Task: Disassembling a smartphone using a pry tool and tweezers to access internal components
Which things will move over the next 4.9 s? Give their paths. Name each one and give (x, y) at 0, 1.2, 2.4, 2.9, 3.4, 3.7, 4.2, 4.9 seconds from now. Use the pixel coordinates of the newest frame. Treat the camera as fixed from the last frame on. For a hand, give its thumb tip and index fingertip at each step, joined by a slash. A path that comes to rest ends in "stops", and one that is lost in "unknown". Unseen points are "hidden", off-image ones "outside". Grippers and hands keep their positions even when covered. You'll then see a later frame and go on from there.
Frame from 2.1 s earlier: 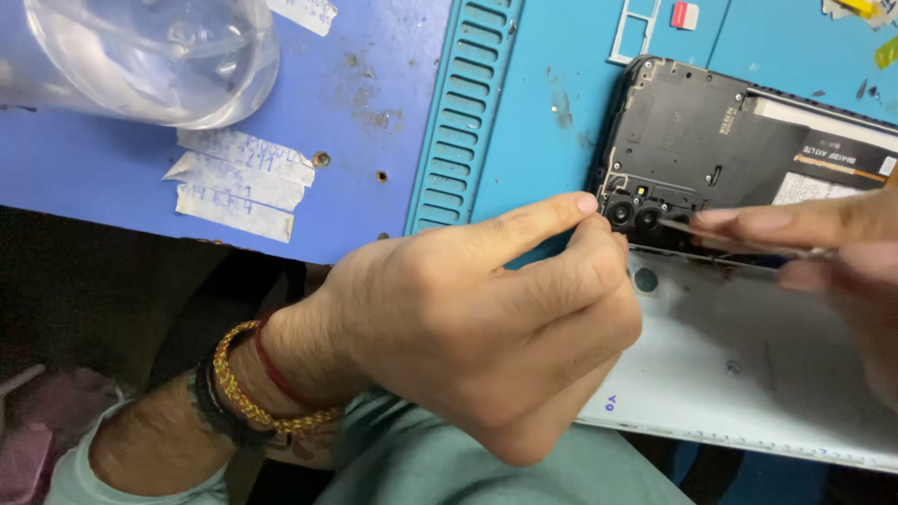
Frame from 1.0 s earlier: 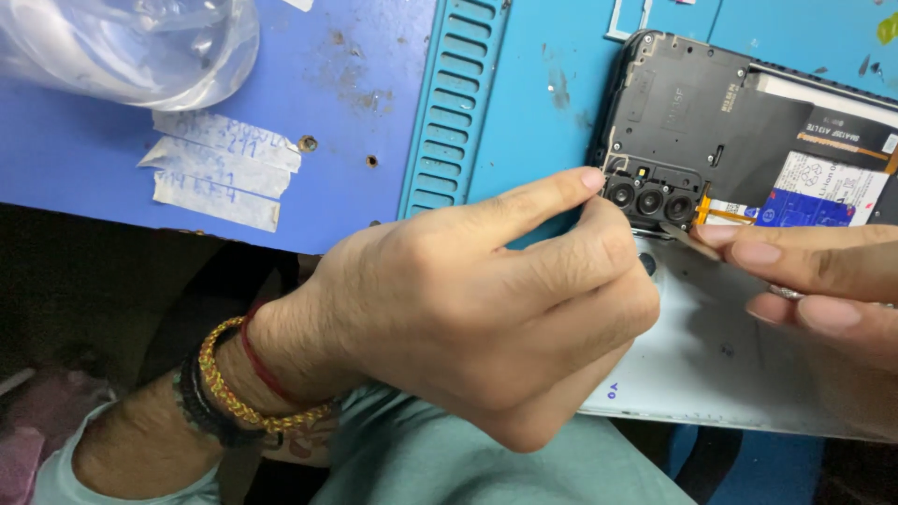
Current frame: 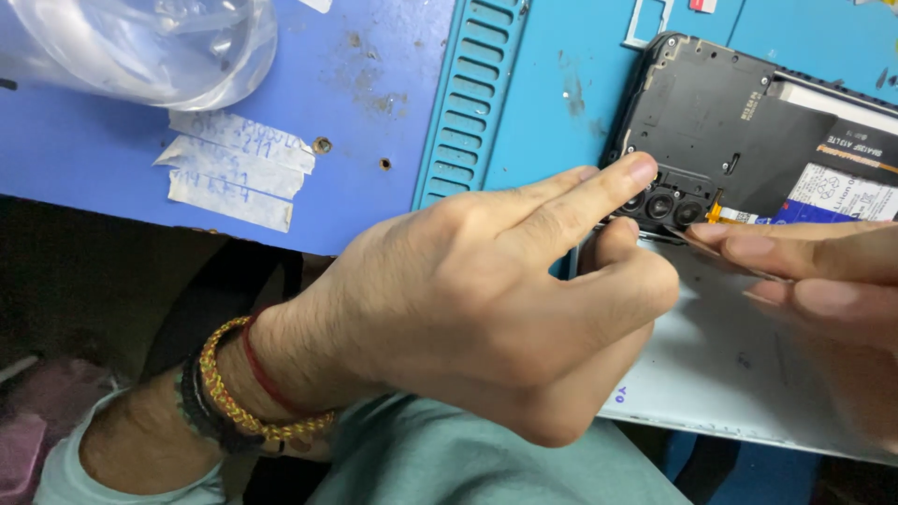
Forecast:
black triple camera lens bracket: (659, 206) (659, 206) (659, 206) (659, 206) (659, 206) (659, 206) (683, 198) (686, 198)
metal flat-blade pry tool: (765, 275) (752, 268) hidden hidden (795, 200) (766, 228) (710, 293) (689, 287)
left hand: (620, 285)/(619, 261) (591, 274)/(600, 279) (604, 271)/(603, 276) (591, 263)/(579, 273) (612, 264)/(603, 261) (617, 269)/(607, 276) (627, 299)/(642, 248) (652, 283)/(619, 272)
right hand: (798, 299)/(725, 246) (785, 286)/(708, 231) unknown

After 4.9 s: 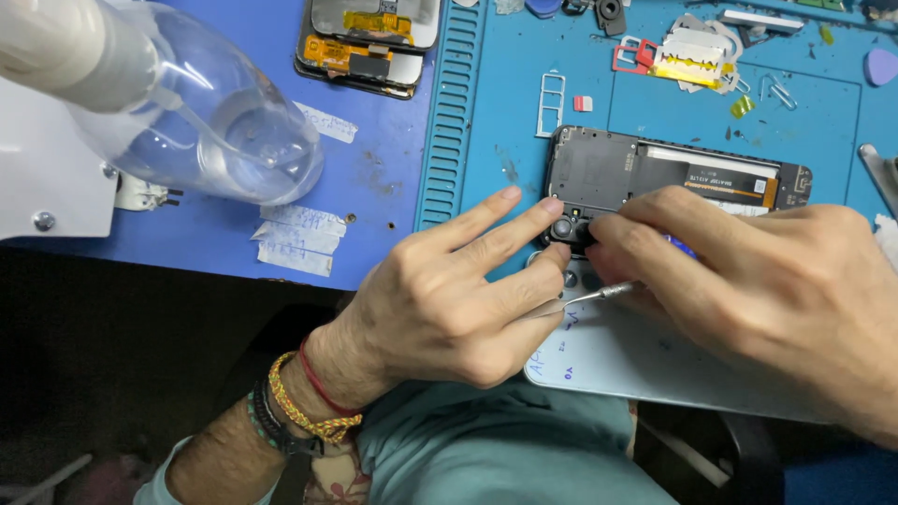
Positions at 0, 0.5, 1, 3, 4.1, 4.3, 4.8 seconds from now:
black triple camera lens bracket: (578, 230) (577, 230) (558, 232) (768, 280) (699, 295) stops
metal flat-blade pry tool: (606, 292) (613, 283) (592, 291) hidden (842, 270) (757, 191) (742, 202)
left hand: (552, 280)/(548, 283) (550, 276)/(538, 292) (552, 278)/(542, 300) (547, 270)/(524, 300) (552, 262)/(536, 293) (549, 269)/(532, 298) (548, 279)/(533, 303)
right hand: (616, 243)/(612, 219) (603, 250)/(599, 215) (622, 231)/(582, 199) (850, 286)/(785, 269) (804, 193)/(779, 180) (798, 182)/(768, 169) (741, 184)/(721, 189)

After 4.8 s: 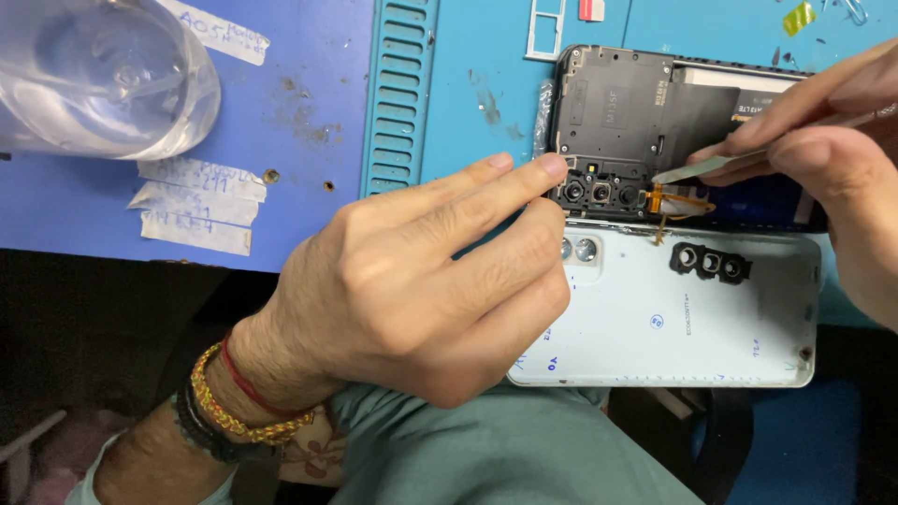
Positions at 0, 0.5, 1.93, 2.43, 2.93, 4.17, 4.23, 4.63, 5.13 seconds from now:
light blue phone back cover: (666, 309) (666, 309) (666, 309) (666, 309) (666, 309) (470, 289) (474, 295) (442, 197) (450, 143)
black triple camera lens bracket: (710, 262) (710, 262) (710, 262) (710, 262) (710, 262) (535, 340) (545, 369) (527, 290) (508, 237)
metal flat-blade pry tool: (779, 146) (768, 159) (752, 85) hidden hidden (620, 371) (683, 388) outside hidden
left hand: (534, 263)/(513, 287) (530, 261)/(509, 284) (543, 261)/(519, 279) (533, 274)/(529, 276) (595, 239)/(569, 260) (442, 485)/(454, 373) (423, 444)/(433, 347) (378, 298)/(401, 237) (371, 200)/(383, 178)
right hand: (786, 123)/(750, 129) (769, 138)/(738, 155) (725, 106)/(705, 122) unknown

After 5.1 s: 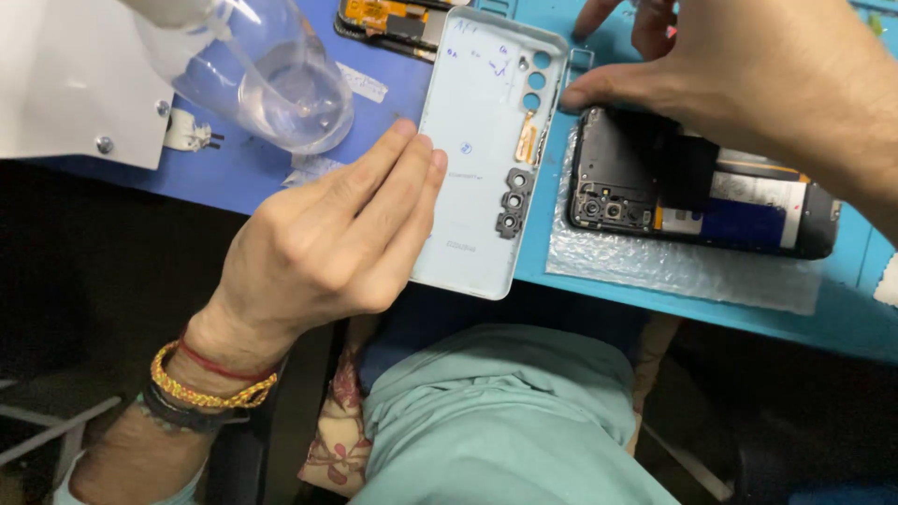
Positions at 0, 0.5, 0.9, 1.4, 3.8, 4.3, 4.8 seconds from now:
black opened smartphone body: (702, 185) (702, 185) (702, 185) (702, 185) (702, 185) (702, 185) (694, 233)
light blue phone back cover: (484, 154) (485, 107) stops
black triple camera lens bracket: (514, 202) (550, 126) stops
light blue SIM tray: (577, 73) (574, 91) (572, 104) (569, 121) (479, 140) stops
left hand: (425, 171)/(434, 161) (330, 200)/(352, 190) (392, 286)/(365, 224) (451, 270)/(404, 202) (694, 266)/(788, 95) (738, 288)/(810, 131) (787, 306)/(745, 143)
right hand: (568, 96)/(609, 45) (581, 84)/(574, 90) (571, 89)/(576, 123) (569, 140)/(591, 82) outside outside unknown

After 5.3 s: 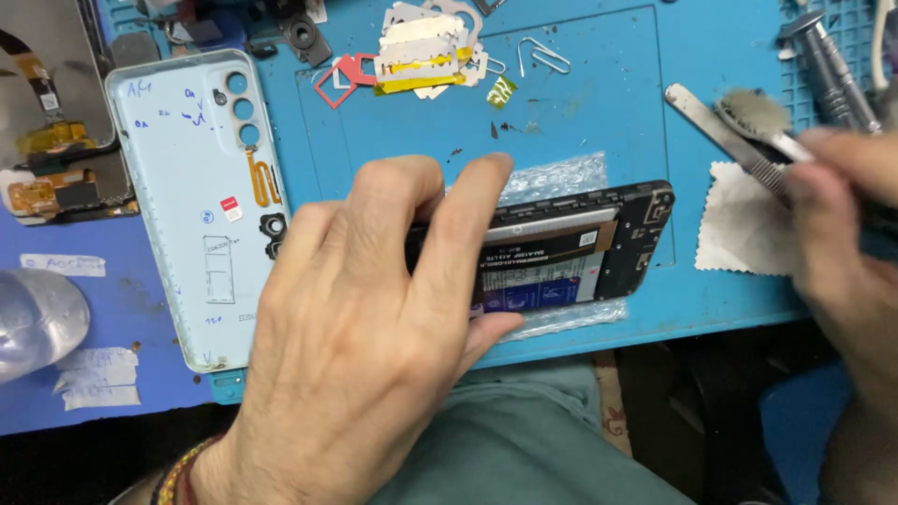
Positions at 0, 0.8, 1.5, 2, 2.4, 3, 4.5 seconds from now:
black opened smartphone body: (491, 260) (499, 243) (500, 235) (501, 238) (503, 232) (497, 230) (479, 241)
steel tweezers: (744, 154) (769, 153) (799, 152) (788, 178) (775, 173) (781, 172) (757, 160)
left hand: (524, 312)/(487, 165) (557, 259)/(529, 152) (580, 239)/(513, 157) (583, 227)/(517, 169) (571, 195)/(527, 170) (560, 193)/(527, 162) (489, 188)/(522, 168)
right hand: (790, 170)/(798, 135) (811, 209)/(770, 188) (795, 139)/(782, 133) (780, 177)/(803, 147) (784, 159)/(811, 135) (779, 155)/(791, 157) (776, 133)/(753, 135)

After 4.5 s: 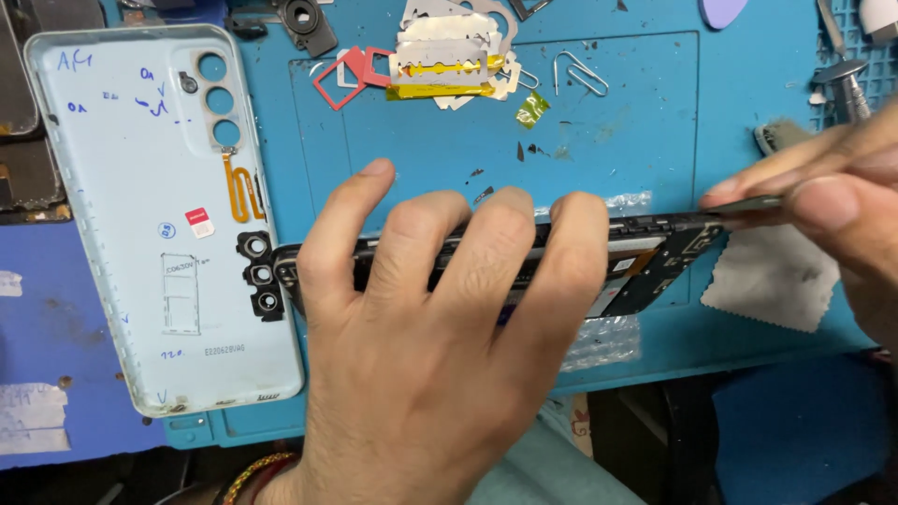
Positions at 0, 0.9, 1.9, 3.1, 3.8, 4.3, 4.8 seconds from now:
black opened smartphone body: (498, 274) (497, 274) (475, 292) (447, 302) (425, 322) (395, 335) (393, 344)
steel tweezers: (786, 205) (743, 197) (765, 204) (660, 200) (668, 200) (581, 209) (591, 199)
left hand: (534, 229)/(574, 210) (520, 235)/(561, 201) (414, 292)/(349, 249) (412, 308)/(325, 264) (419, 327)/(309, 283) (408, 339)/(284, 298) (408, 349)/(288, 293)
right hand: (803, 177)/(774, 174) (766, 181)/(778, 183) (789, 184)/(761, 198) (665, 180)/(638, 183) (674, 193)/(670, 125) (596, 204)/(572, 193) (598, 207)/(590, 155)

